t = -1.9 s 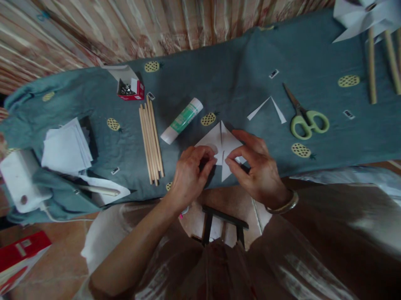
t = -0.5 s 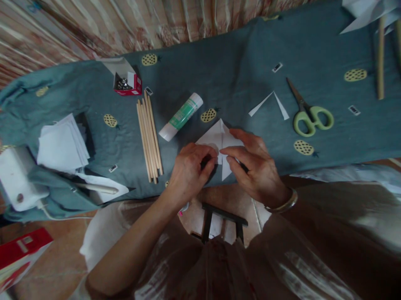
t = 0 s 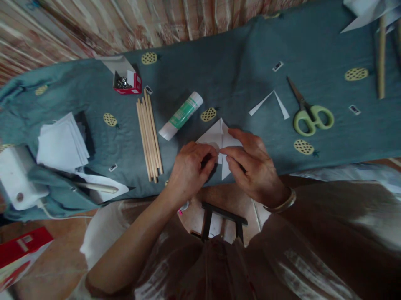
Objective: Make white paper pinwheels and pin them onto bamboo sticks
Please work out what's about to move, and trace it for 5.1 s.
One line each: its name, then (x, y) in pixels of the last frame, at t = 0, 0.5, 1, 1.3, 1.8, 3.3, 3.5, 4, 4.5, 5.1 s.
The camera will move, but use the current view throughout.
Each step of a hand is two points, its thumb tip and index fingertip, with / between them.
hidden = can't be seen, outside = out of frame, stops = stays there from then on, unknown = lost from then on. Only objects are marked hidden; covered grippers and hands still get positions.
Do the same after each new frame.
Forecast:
white paper pinwheel: (221, 148) (218, 146) (219, 145) (216, 146) (220, 144) (229, 152) stops
left hand: (215, 158)/(217, 160) (215, 160)/(216, 159) (202, 155)/(209, 151) (212, 163)/(215, 154) (226, 165)/(221, 162) (229, 183)/(235, 176) (229, 181)/(236, 174) (229, 180)/(237, 175) stops
right hand: (230, 158)/(219, 155) (226, 159)/(213, 158) (237, 152)/(226, 136) (240, 154)/(228, 140) (249, 151)/(232, 141) (238, 164)/(237, 168) (239, 165)/(237, 167) (240, 165)/(238, 167) (239, 166)/(236, 165) (241, 170)/(224, 167)

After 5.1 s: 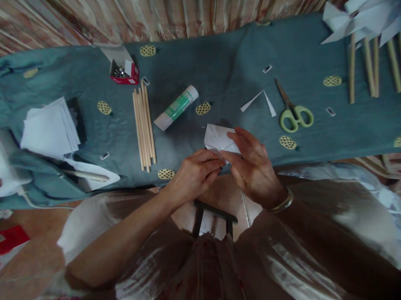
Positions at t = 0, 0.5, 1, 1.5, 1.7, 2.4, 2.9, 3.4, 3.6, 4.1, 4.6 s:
white paper pinwheel: (220, 143) (220, 141) (219, 142) (221, 140) (219, 138) (216, 144) (211, 147) (208, 148) stops
left hand: (220, 169)/(228, 168) (220, 167)/(226, 167) (220, 167)/(224, 166) (205, 155)/(212, 152) (195, 146)/(203, 144) (219, 167)/(216, 161) (212, 168)/(210, 166) (210, 170)/(210, 169) stops
right hand: (231, 161)/(215, 158) (233, 161)/(217, 157) (231, 160)/(216, 157) (243, 147)/(231, 134) (241, 147)/(231, 136) (231, 159)/(224, 147) (224, 163)/(218, 161) (218, 158)/(216, 159) (217, 157)/(216, 160) stops

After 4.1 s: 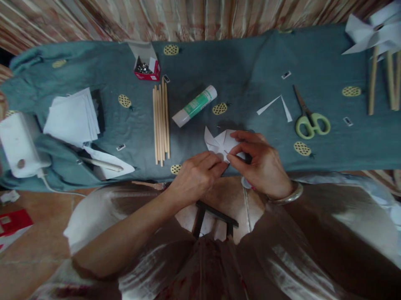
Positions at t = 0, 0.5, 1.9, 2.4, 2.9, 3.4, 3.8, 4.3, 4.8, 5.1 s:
left hand: (224, 170)/(225, 167) (224, 170)/(225, 167) (225, 168)/(225, 166) (225, 168)/(225, 166) (225, 169)/(224, 167) (223, 166)/(225, 163) (218, 158)/(220, 155) (229, 166)/(226, 161) (225, 165)/(221, 166) (225, 167)/(222, 170)
right hand: (231, 154)/(230, 160) (231, 154)/(230, 159) (230, 154)/(229, 158) (231, 155)/(223, 155) (228, 157)/(216, 155) (247, 150)/(235, 139) (251, 144)/(244, 134) (250, 147)/(244, 144) (245, 158)/(240, 151) (239, 160)/(236, 156)

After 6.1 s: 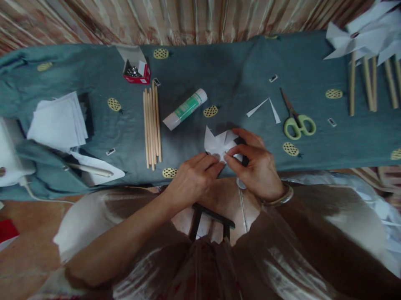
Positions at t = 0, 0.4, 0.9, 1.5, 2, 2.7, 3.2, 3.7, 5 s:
right hand: (227, 155)/(227, 158) (228, 156)/(228, 157) (227, 156)/(228, 159) (227, 156)/(226, 159) (227, 157)/(223, 157) (227, 159)/(213, 152) (236, 157)/(221, 147) (225, 159)/(212, 151) (228, 155)/(216, 152)

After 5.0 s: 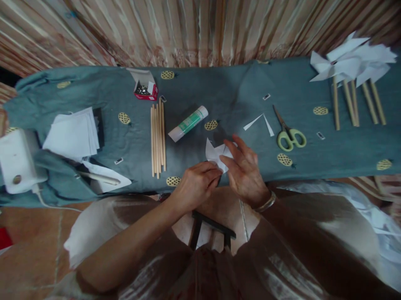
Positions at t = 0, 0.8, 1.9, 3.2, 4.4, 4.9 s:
white paper pinwheel: (219, 156) (219, 157) (220, 148) (192, 141) (95, 88) (52, 71)
left hand: (219, 176)/(224, 175) (218, 176)/(225, 176) (215, 150)/(212, 143) (201, 143)/(196, 131) (106, 91)/(107, 92) (64, 74)/(65, 72)
right hand: (228, 166)/(216, 162) (234, 167)/(219, 161) (237, 151)/(243, 126) (201, 151)/(203, 128) (195, 123)/(200, 128) (154, 97)/(149, 101)

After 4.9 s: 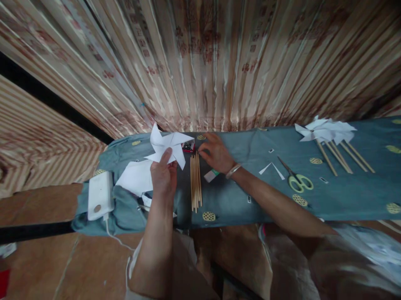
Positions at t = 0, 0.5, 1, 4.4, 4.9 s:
white paper pinwheel: (167, 147) (179, 153) (183, 154) (187, 156) (197, 159)
left hand: (173, 148)/(170, 146) (183, 154)/(180, 152) (189, 155)/(184, 154) (191, 156)/(187, 157) (201, 161)/(198, 160)
right hand: (200, 152)/(197, 154) (184, 148)/(184, 146) (183, 143)/(184, 143) unknown

